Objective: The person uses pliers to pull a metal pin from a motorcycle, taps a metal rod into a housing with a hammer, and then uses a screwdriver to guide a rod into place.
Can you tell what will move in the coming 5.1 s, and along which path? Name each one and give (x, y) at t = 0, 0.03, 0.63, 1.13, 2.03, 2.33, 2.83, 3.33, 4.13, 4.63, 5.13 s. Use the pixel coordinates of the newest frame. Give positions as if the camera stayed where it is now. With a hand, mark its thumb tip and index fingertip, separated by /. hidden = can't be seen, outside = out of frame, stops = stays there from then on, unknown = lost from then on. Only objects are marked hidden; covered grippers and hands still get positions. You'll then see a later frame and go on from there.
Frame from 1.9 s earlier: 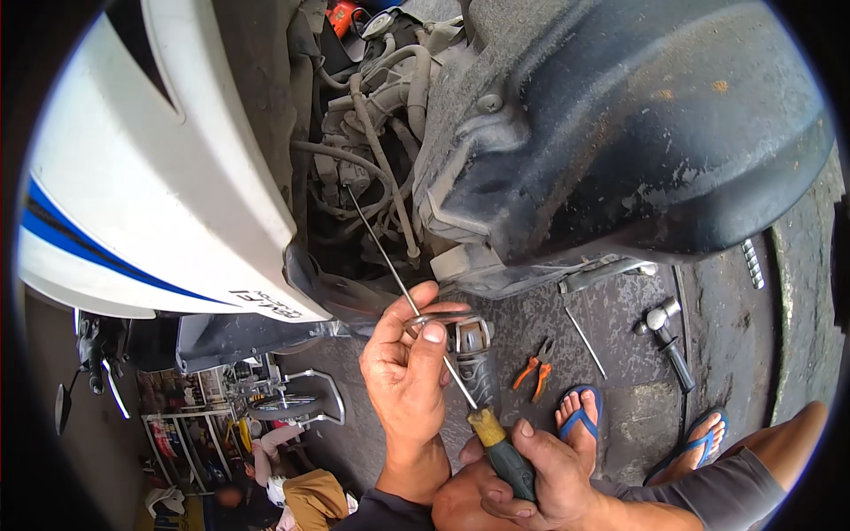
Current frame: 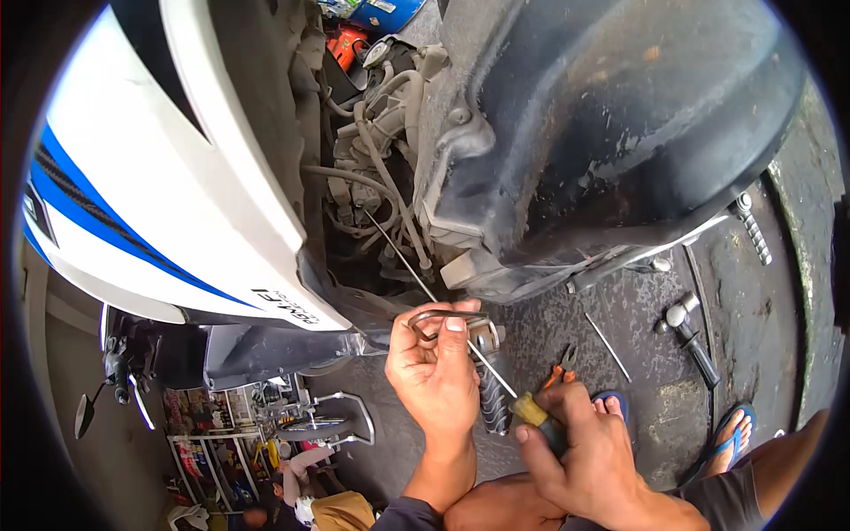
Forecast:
long screwdriver with yellow-green handle: (473, 348) (476, 348) (626, 394) (653, 371) (677, 453) stops
thin metal rod: (608, 346) (608, 346) (608, 346) (608, 346) (606, 348) (643, 366) hidden (604, 158) (445, 241) (474, 257) (409, 221)
left hand: (459, 313)/(449, 310) (458, 313)/(450, 310) (454, 327)/(448, 306) (395, 403)/(392, 371) (603, 362)/(604, 368) (658, 358)/(653, 365) (757, 411)/(742, 406) (524, 338)/(519, 333) (589, 396)/(580, 384) (616, 490)/(612, 477) (564, 367)/(556, 350)
right hand: (536, 427)/(551, 405) (543, 430)/(556, 407) (682, 427)/(685, 416) (674, 409)/(685, 394) (631, 375)/(636, 373) (659, 400)/(667, 389) (810, 388)/(806, 364) (796, 110)/(726, 98) (490, 268)/(472, 234) (528, 293)/(502, 250) (437, 252)/(429, 214)

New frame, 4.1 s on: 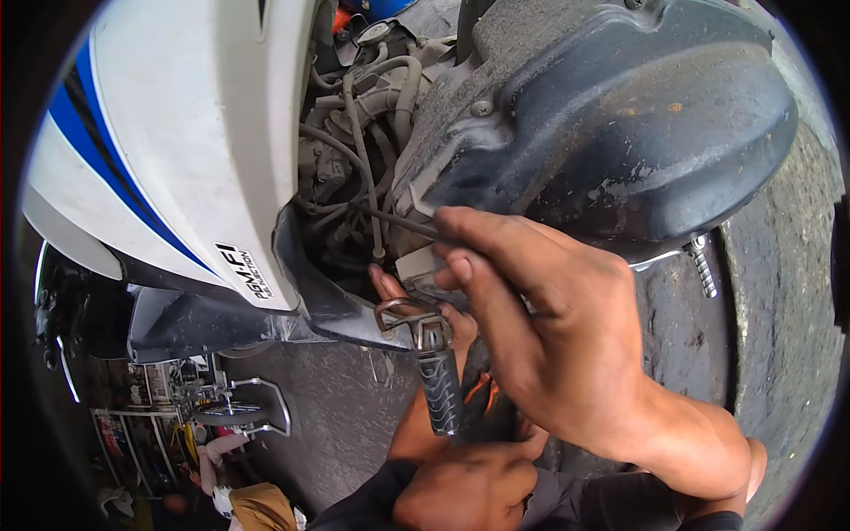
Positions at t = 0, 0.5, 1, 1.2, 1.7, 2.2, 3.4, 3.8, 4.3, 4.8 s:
thin metal rod: (414, 227) (434, 249) (372, 203) (363, 195) (355, 197) (349, 196) hidden hidden (376, 219) (386, 195)
left hand: (532, 399)/(523, 388) (562, 490)/(556, 478) (509, 370)/(501, 353) (513, 393)/(506, 372) (525, 463)/(525, 432) (532, 480)/(537, 442) (415, 256)/(336, 190) (412, 201)/(340, 159) (373, 200)/(357, 179) (373, 188)/(359, 173)
right hand: (469, 259)/(455, 222) (504, 288)/(487, 242) (417, 234)/(414, 194) (402, 229)/(402, 197) (411, 241)/(398, 198) (409, 246)/(399, 208) (369, 178)/(379, 181) (379, 208)/(365, 182) (581, 366)/(591, 337) (607, 382)/(619, 371)

